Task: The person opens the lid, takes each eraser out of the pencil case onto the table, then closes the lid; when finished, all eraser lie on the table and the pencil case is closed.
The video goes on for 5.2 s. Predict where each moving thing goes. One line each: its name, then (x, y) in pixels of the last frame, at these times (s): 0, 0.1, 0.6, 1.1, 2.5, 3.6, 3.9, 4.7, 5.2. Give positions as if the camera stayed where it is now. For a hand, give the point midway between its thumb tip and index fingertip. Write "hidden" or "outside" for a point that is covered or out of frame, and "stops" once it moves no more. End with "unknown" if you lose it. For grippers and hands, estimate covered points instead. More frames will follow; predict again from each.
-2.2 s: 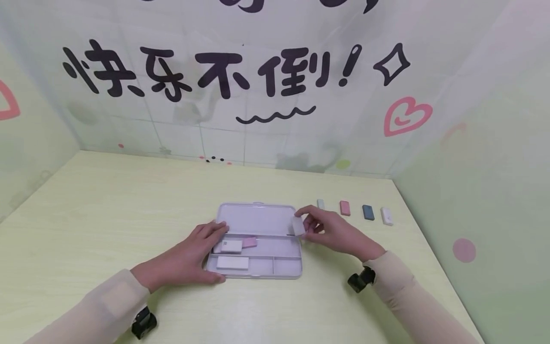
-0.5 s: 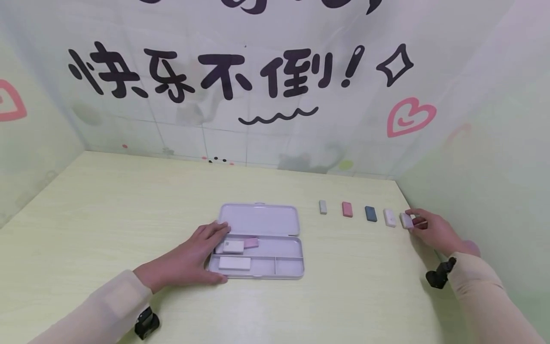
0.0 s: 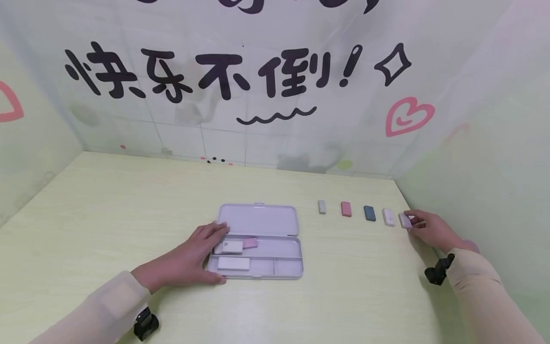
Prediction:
white eraser with small logo: (233, 247) (233, 247) (233, 247) (233, 247) (231, 246) (231, 247) (232, 247) (235, 240) (270, 233)
right hand: (411, 223) (411, 223) (414, 221) (380, 205) (232, 245) (233, 246) (233, 246) (239, 242) (273, 239)

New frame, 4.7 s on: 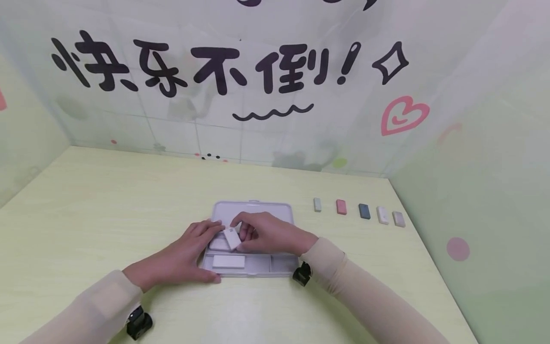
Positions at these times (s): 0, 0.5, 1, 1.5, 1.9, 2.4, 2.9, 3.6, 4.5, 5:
white eraser with small logo: (231, 238) (266, 232) (304, 233) (319, 238) (320, 238) (320, 239) (319, 237) stops
right hand: (235, 240) (269, 237) (307, 238) (324, 243) (324, 244) (323, 244) (311, 231) (250, 247) (243, 248) (245, 249)

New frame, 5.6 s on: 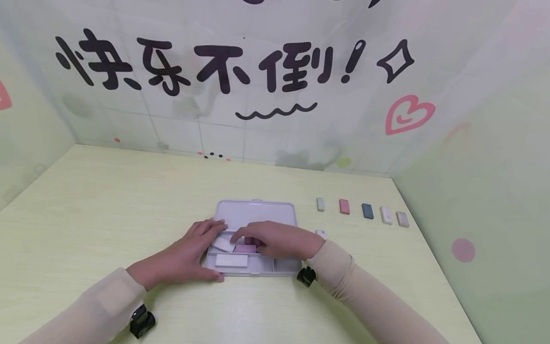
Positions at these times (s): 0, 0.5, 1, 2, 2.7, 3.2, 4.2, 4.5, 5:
light pink eraser: (245, 248) (246, 247) (249, 235) (320, 230) (350, 240) stops
right hand: (244, 248) (245, 247) (251, 238) (323, 235) (352, 244) (352, 247) (341, 233) (299, 237) (246, 245)

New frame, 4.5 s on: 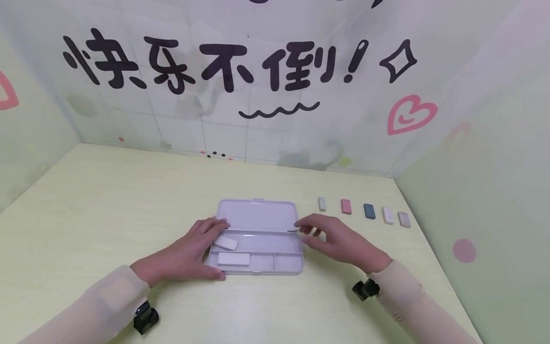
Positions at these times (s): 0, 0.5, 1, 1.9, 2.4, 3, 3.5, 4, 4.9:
plain white eraser: (226, 243) (226, 243) (226, 243) (226, 241) (225, 243) (226, 243) (236, 239) (243, 235) (277, 222)
right hand: (301, 235) (248, 242) (232, 242) (229, 239) (228, 240) (226, 242) (237, 238) (245, 236) (280, 225)

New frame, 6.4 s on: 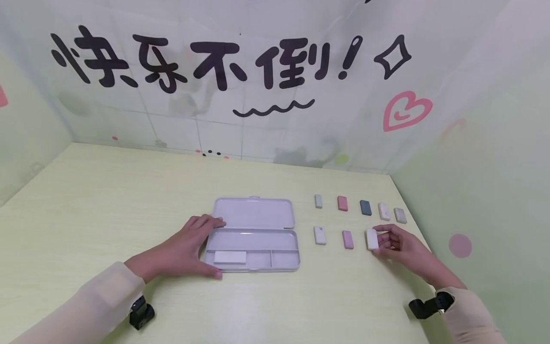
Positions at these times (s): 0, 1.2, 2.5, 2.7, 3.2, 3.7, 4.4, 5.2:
right hand: (377, 241) (378, 247) (270, 251) (250, 257) (237, 259) (235, 258) (231, 260) (221, 264)

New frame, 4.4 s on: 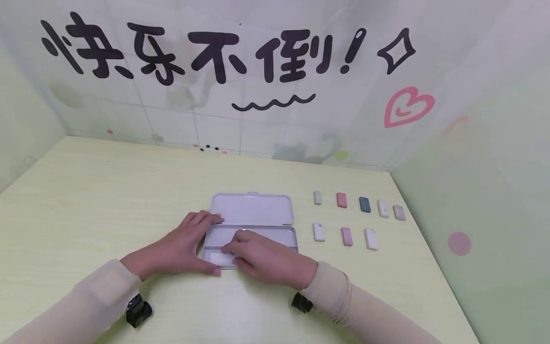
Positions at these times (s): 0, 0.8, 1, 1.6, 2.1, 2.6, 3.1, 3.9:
long white eraser: (224, 258) (221, 258) (221, 258) (230, 255) (235, 232) (261, 228) (318, 228) (395, 240)
right hand: (229, 257) (219, 262) (221, 263) (232, 256) (237, 234) (264, 230) (323, 228) (400, 241)

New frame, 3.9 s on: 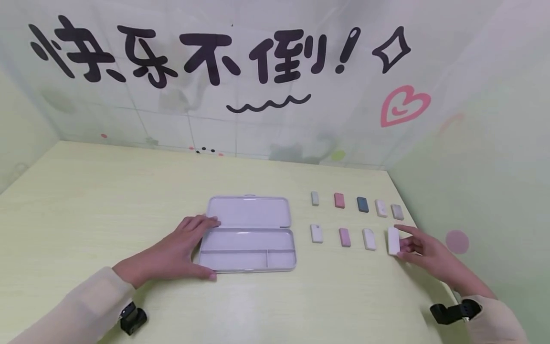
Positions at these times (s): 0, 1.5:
long white eraser: (394, 241) (393, 252)
right hand: (399, 242) (351, 214)

